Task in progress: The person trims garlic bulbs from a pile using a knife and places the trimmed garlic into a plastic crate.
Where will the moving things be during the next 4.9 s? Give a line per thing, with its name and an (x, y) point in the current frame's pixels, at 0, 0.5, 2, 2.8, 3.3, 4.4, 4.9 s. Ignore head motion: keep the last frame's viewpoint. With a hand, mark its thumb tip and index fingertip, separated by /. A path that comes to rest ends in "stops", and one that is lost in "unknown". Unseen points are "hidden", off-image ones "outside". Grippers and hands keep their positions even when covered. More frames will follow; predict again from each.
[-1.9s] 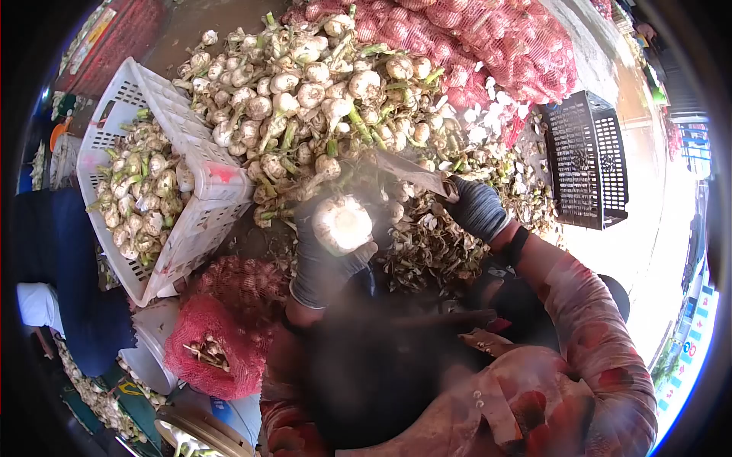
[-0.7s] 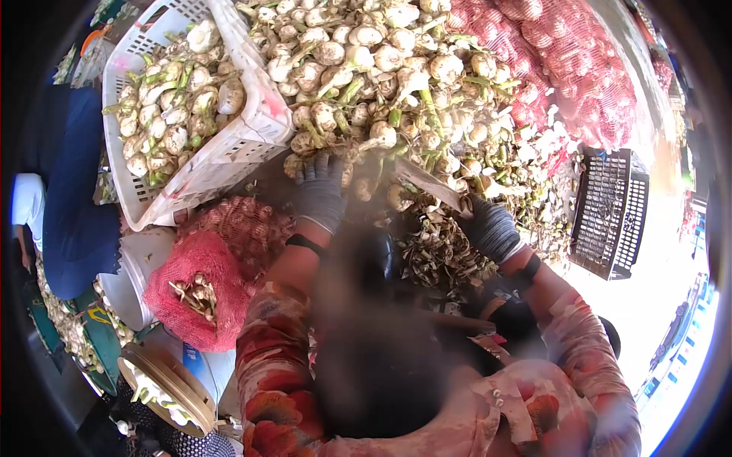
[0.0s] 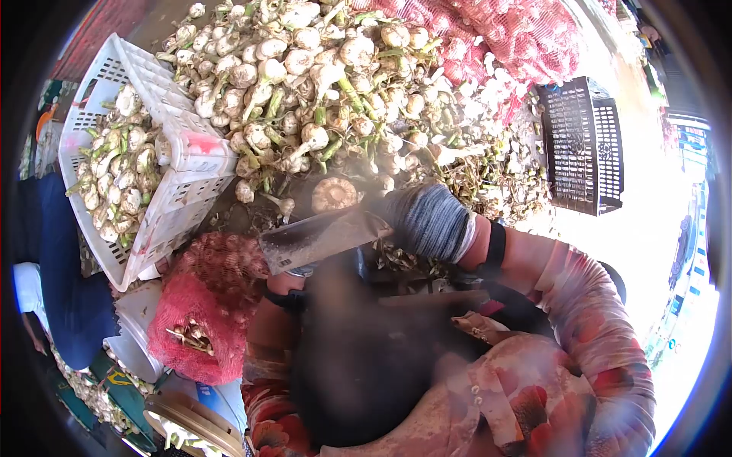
cleaver knife: (326, 236) (349, 254) (419, 138) (325, 213) (368, 156) (365, 112) (358, 169)
garlic bulb: (334, 197) (347, 212) (65, 188) hidden hidden hidden hidden
garlic bulb: hidden hidden hidden (316, 177) (323, 189) (360, 175) (350, 192)
left hand: (333, 230)/(321, 202) (357, 233)/(348, 200) (159, 177)/(175, 162) (329, 209)/(315, 185) (352, 198)/(319, 159) (385, 197)/(345, 135) (326, 193)/(324, 174)
right hand: (393, 228)/(374, 208) (395, 214)/(381, 202) (428, 167)/(432, 167) (386, 209)/(381, 194) (411, 183)/(404, 169) (366, 188)/(362, 174) (406, 196)/(407, 174)

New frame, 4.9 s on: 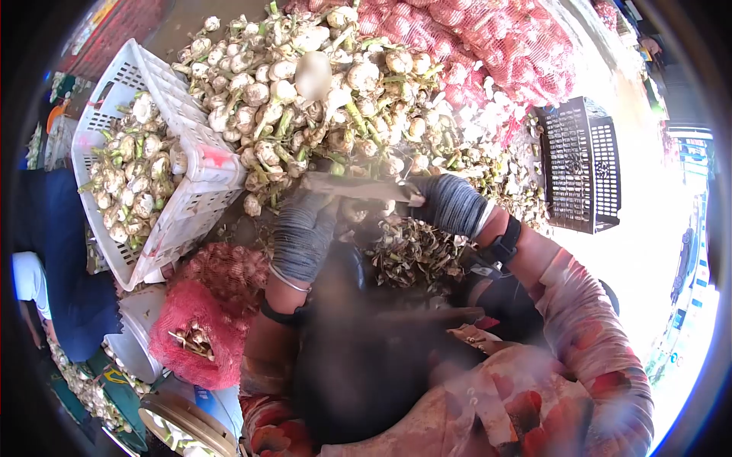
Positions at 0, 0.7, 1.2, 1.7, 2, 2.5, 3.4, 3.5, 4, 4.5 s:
cleaver knife: (360, 189) (378, 190) (330, 211) (399, 197) (393, 199) (393, 202) (383, 197) (385, 191) (376, 195) (387, 191)
garlic bulb: (253, 205) hidden hidden (280, 257) (159, 356) hidden hidden hidden hidden hidden
left hand: (330, 210)/(329, 193) (266, 201)/(246, 191) (301, 220)/(306, 214) (276, 256)/(277, 235) (172, 347)/(154, 345) (289, 223)/(288, 209) (259, 183)/(240, 176) (261, 165)/(238, 163) (292, 167)/(268, 164) (310, 206)/(302, 191)
right hand: (404, 215)/(406, 195) (403, 221)/(419, 211) (368, 219)/(374, 213) (407, 217)/(412, 209) (397, 218)/(401, 213) (400, 224)/(402, 215) (405, 224)/(415, 214) (407, 222)/(419, 214) (398, 223)/(398, 214) (407, 221)/(412, 215)

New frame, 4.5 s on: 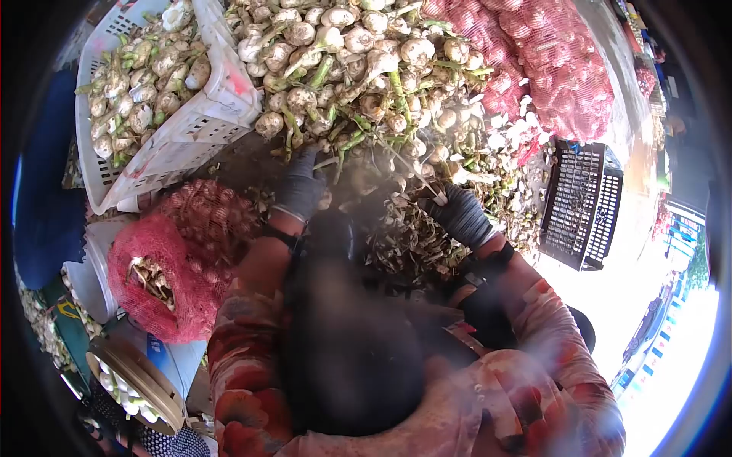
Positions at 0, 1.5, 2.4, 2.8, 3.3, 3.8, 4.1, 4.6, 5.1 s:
cleaver knife: (412, 170) (402, 176) (326, 203) (312, 235) (324, 227) (344, 133) (325, 170) (414, 158) (380, 175)
garlic bulb: hidden (174, 245) (182, 244) (289, 199) (299, 202) (349, 203) (347, 206) (223, 160) hidden
garlic bulb: hidden hidden hidden hidden hidden hidden hidden (306, 205) (333, 215)
left hand: (321, 164)/(315, 147) (195, 246)/(162, 223) (197, 250)/(187, 227) (301, 242)/(293, 212) (312, 242)/(317, 220) (349, 212)/(342, 163) (347, 218)/(345, 172) (205, 129)/(231, 122) (332, 198)/(345, 202)
right hand: (424, 206)/(430, 202) (406, 212)/(407, 202) (369, 231)/(364, 212) (383, 240)/(372, 213) (382, 231)/(374, 210) (347, 206)/(354, 196) (356, 210)/(351, 191) (432, 198)/(434, 203) (400, 204)/(405, 195)

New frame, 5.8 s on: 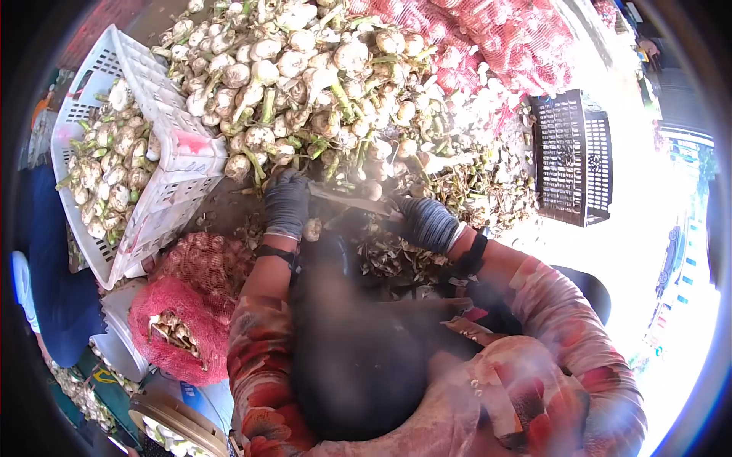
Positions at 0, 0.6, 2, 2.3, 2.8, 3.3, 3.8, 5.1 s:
cleaver knife: (352, 202) (338, 171) (322, 188) (316, 226) (396, 169) (406, 149) (402, 162) (383, 170)
garlic bulb: hidden (330, 222) (305, 202) (312, 198) (265, 208) hidden hidden hidden
left hand: (303, 182)/(303, 173) (329, 207)/(326, 193) (322, 210)/(315, 191) (314, 226)/(314, 207) (283, 219)/(272, 197) (329, 120)/(318, 103) (271, 220)/(266, 209) (340, 226)/(317, 193)
right hand: (384, 223)/(393, 208) (370, 204)/(375, 190) (357, 216)/(363, 200) (377, 220)/(367, 210) (419, 190)/(431, 176) (416, 179)/(422, 159) (399, 186)/(404, 181) (401, 188)/(414, 185)

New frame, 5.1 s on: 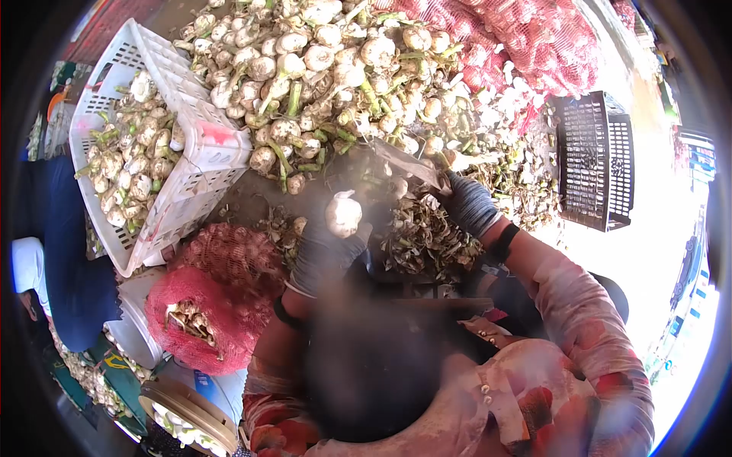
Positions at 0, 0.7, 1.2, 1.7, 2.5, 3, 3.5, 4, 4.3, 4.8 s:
cleaver knife: (409, 166) (319, 221) (384, 169) (343, 228) (360, 148) (330, 236) (334, 241) (440, 137) (410, 180) (337, 219)
garlic bulb: (343, 215) (318, 239) (65, 218) hidden hidden hidden hidden hidden hidden hidden
garlic bulb: hidden hidden hidden hidden (326, 208) (332, 203) (339, 206) (88, 182) hidden hidden
left hand: (367, 221)/(344, 187) (309, 227)/(310, 209) (112, 243)/(137, 205) (323, 229)/(317, 213) (334, 233)/(338, 206) (330, 239)/(334, 221) (342, 245)/(342, 225) (204, 199)/(226, 148) (376, 198)/(374, 176) (356, 224)/(352, 197)
right hand: (427, 185)/(440, 182) (373, 230)/(375, 204) (411, 204)/(425, 200) (384, 238)/(385, 222) (356, 216)/(359, 211) (394, 228)/(386, 217) (394, 231)/(385, 220) (456, 172)/(466, 159) (436, 204)/(445, 188) (395, 226)/(389, 209)

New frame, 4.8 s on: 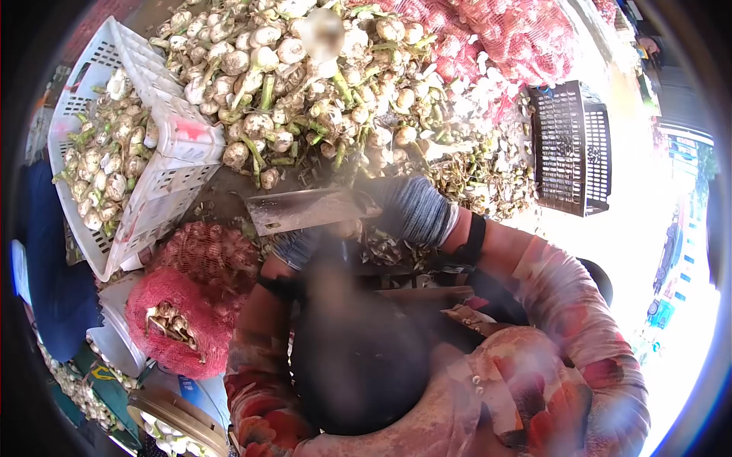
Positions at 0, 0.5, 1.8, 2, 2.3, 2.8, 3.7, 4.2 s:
cleaver knife: (311, 209) (297, 232) (277, 194) (363, 41) (358, 93) (350, 181) (305, 188) (304, 251)
garlic bulb: (341, 227) (301, 251) hidden hidden hidden hidden hidden hidden
garlic bulb: hidden hidden hidden hidden hidden (292, 253) (289, 208) (301, 209)
left hand: (331, 214)/(326, 187) (290, 241)/(287, 219) (292, 261)/(288, 240) (277, 268)/(269, 251) (226, 259)/(234, 243) (285, 232)/(287, 219) (299, 215)/(294, 194) (300, 267)/(303, 240)
right hand: (370, 214)/(363, 197) (361, 231)/(351, 214) (328, 237)/(327, 231) (387, 103)/(373, 101) (426, 84)/(424, 80) (384, 204)/(394, 197) (351, 209)/(348, 191) (369, 216)/(356, 207)

